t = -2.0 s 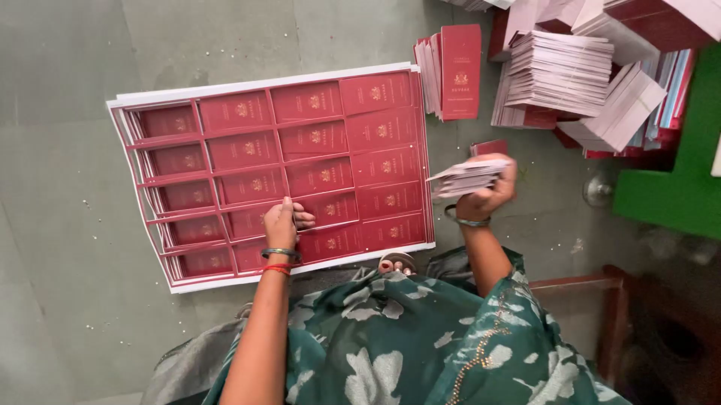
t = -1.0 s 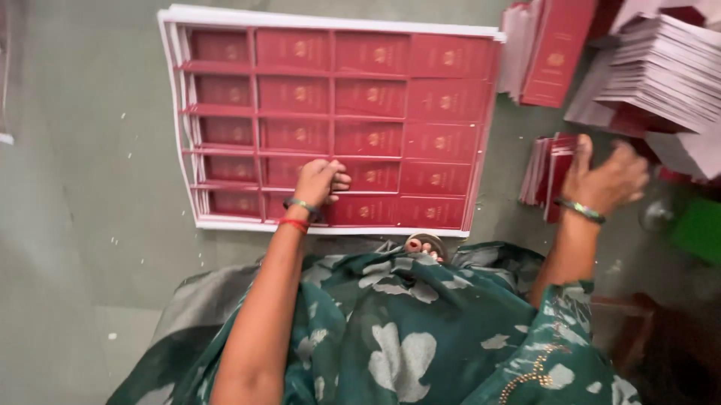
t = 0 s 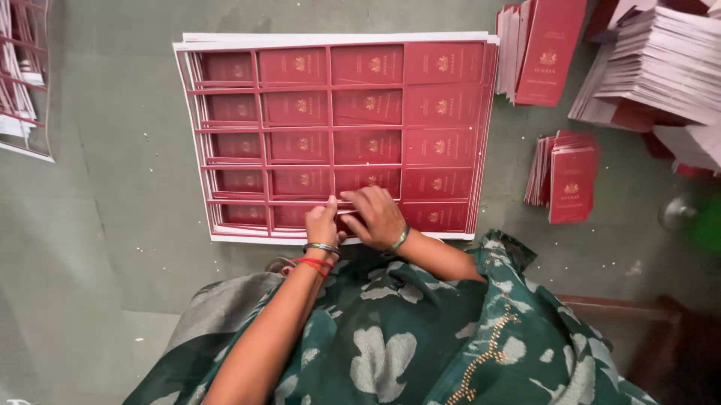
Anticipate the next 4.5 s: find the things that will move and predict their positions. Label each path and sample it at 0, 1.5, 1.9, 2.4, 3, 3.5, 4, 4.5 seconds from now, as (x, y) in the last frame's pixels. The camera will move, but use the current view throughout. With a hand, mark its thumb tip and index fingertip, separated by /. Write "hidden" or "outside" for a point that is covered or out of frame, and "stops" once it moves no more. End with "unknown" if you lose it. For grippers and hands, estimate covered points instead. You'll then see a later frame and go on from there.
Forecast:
bundle of red cards: hidden (413, 217) (430, 222) (444, 228) (470, 225) (455, 244) (462, 250) (451, 201)
left hand: (330, 196)/(334, 212) (406, 216)/(409, 206) (405, 197)/(407, 220) (398, 201)/(414, 216) (394, 200)/(407, 209) (404, 223)/(393, 226) (411, 174)/(416, 177) (402, 172)/(404, 195)
right hand: (345, 214)/(347, 197) (389, 195)/(391, 199) (411, 205)/(419, 201) (438, 199)/(448, 209) (457, 191)/(448, 206) (440, 205)/(414, 207) (438, 214)/(427, 238) (412, 186)/(424, 173)

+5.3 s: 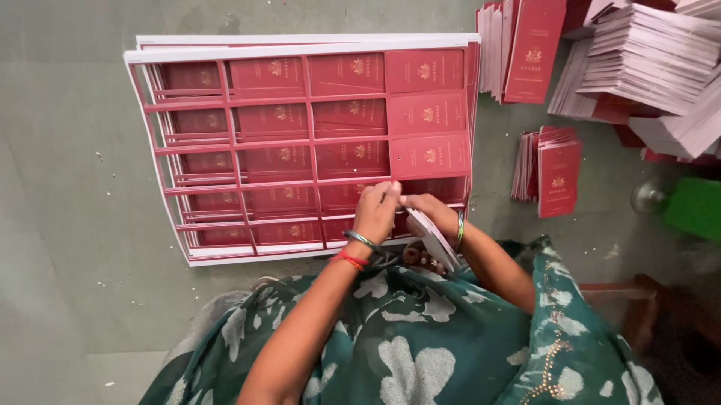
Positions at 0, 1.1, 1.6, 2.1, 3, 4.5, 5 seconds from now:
bundle of red cards: (433, 237) (443, 169) (434, 171) (472, 175) (443, 189) (427, 142) (478, 128)
left hand: (388, 180)/(398, 194) (385, 138)/(400, 155) (384, 139)/(402, 154) (385, 139)/(401, 150) (388, 94)/(389, 119) (375, 96)/(377, 119) (387, 127)/(375, 111)
right hand: (405, 197)/(398, 211) (400, 164)/(429, 163) (395, 166)/(417, 158) (460, 110)/(440, 142) (443, 142)/(425, 148) (388, 135)/(424, 123) (522, 93)/(489, 105)

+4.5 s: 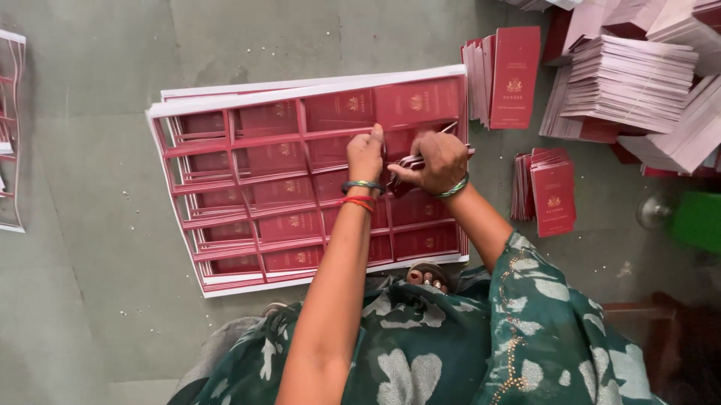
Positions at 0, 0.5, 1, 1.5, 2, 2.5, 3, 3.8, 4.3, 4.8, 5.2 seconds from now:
bundle of red cards: (419, 166) (464, 153) (388, 184) (407, 196) (438, 175) (566, 183) (573, 184) stops
red and white cardboard cutout grid: (310, 178) (314, 172) (314, 172) (314, 172) (314, 172) (314, 172) (314, 172) (312, 169) (304, 169) (306, 169) (273, 195)
small stack of red cards: (417, 101) (417, 101) (417, 101) (417, 101) (417, 101) (417, 101) (417, 101) (409, 94) (406, 116) (399, 128) (393, 137)
left hand: (378, 125)/(381, 145) (387, 153)/(376, 140) (355, 179)/(378, 172) (366, 179)/(389, 172) (413, 182)/(430, 169) (373, 157)/(367, 144) (378, 132)/(369, 125) (384, 130)/(386, 138) (386, 145)/(386, 157) (386, 172)/(372, 159) (388, 247)/(385, 236)
right hand: (390, 160)/(421, 148) (509, 118)/(482, 130) (377, 196)/(398, 171) (408, 202)/(408, 181) (440, 192)/(437, 167) (577, 178)/(596, 165) (451, 153)/(453, 140) (410, 101)/(423, 42) (422, 128)/(427, 102) (417, 116)/(419, 96) (504, 146)/(532, 47)

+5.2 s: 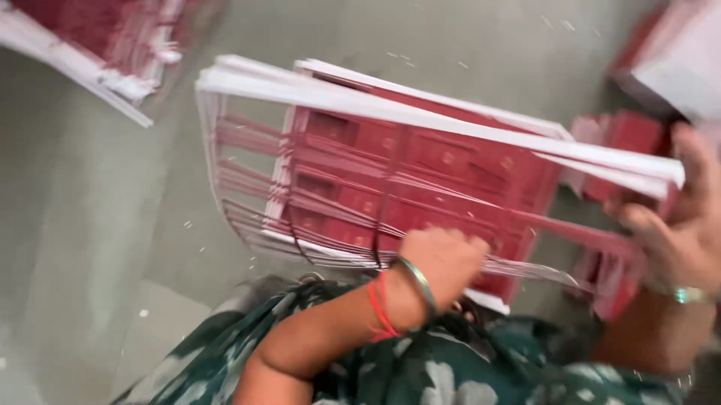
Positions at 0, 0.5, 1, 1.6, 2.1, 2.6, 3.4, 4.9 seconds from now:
red and white cardboard cutout grid: (389, 180) (197, 47) (89, 14) (173, 34) stops
small stack of red cards: (485, 177) (477, 184) (492, 176) (509, 166) (504, 170) (496, 164) (549, 182) (668, 288)
left hand: (467, 265)/(466, 254) (166, 48)/(182, 37) (77, 15)/outside (408, 178)/(413, 175) (476, 193)/(479, 149) (476, 192)/(478, 155) (477, 189)/(474, 159) (455, 178)/(453, 180)
right hand: (625, 211)/(680, 137) (581, 209)/(571, 176) (565, 196)/(587, 166) (504, 192)/(516, 150) (501, 189)/(512, 146) (492, 189)/(508, 142) (527, 188)/(558, 163) (586, 264)/(601, 249)

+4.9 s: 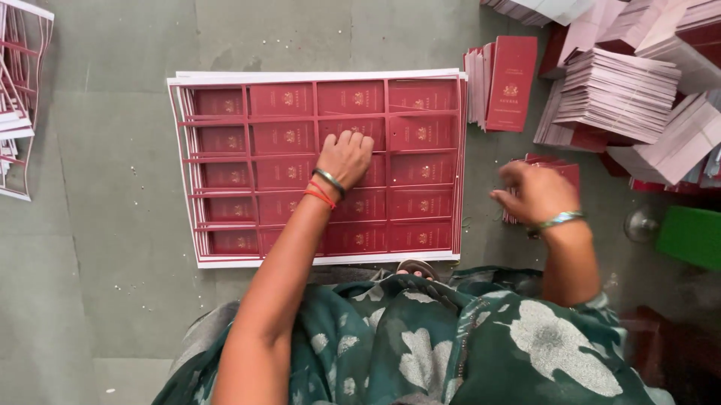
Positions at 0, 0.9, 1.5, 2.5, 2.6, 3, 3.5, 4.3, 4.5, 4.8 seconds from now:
red and white cardboard cutout grid: (319, 171) (310, 166) (176, 165) outside outside stops
red card with white back: hidden hidden (381, 146) (381, 146) (381, 146) (390, 149) (370, 144) (360, 138) (361, 136) (358, 112)
left hand: (363, 148)/(362, 150) (370, 161)/(375, 161) (282, 173)/(305, 163) unknown
right hand: (497, 192)/(507, 174) (412, 156)/(411, 149) (572, 175)/(603, 158) (407, 158)/(409, 137) (405, 151)/(410, 125) (386, 168)/(391, 125) (378, 140)/(370, 107) (372, 134)/(359, 101) (373, 134)/(361, 107) (373, 119)/(369, 115)

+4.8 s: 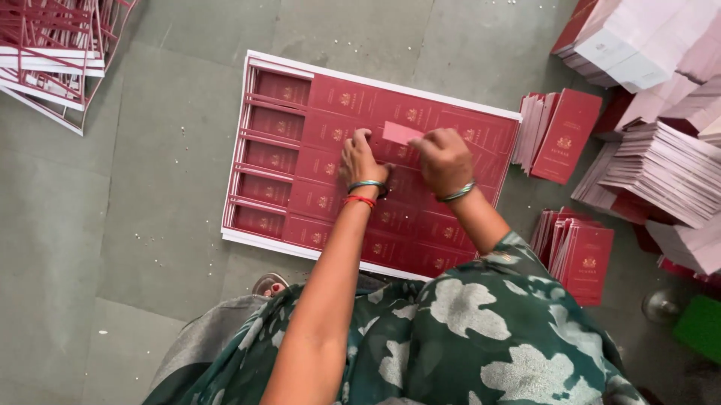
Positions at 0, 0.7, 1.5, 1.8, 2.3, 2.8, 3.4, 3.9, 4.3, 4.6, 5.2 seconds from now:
red card with white back: (403, 135) (392, 147) (401, 151) (401, 151) (401, 151) (394, 156) (396, 158) hidden hidden hidden hidden
thin stack of red cards: (478, 161) (478, 161) (466, 133) (462, 132) (463, 134) (393, 153) (396, 156) (397, 174) (416, 188) (609, 221) (588, 131)
left hand: (390, 167)/(367, 133) (386, 164)/(367, 138) (406, 171)/(403, 146) (407, 170)/(403, 146) (406, 172)/(402, 145) (386, 169)/(365, 137) (385, 162)/(366, 133) (395, 164)/(386, 147) (392, 169)/(401, 171) (450, 165)/(461, 163) (431, 177)/(435, 178)
right hand: (418, 145)/(414, 141) (400, 166)/(399, 133) (466, 154)/(479, 116) (466, 152)/(475, 116) (471, 150)/(476, 125) (416, 166)/(411, 137) (412, 174)/(406, 144) (413, 180)/(408, 166) (433, 197)/(428, 178) (613, 231)/(615, 212) (604, 144)/(627, 123)

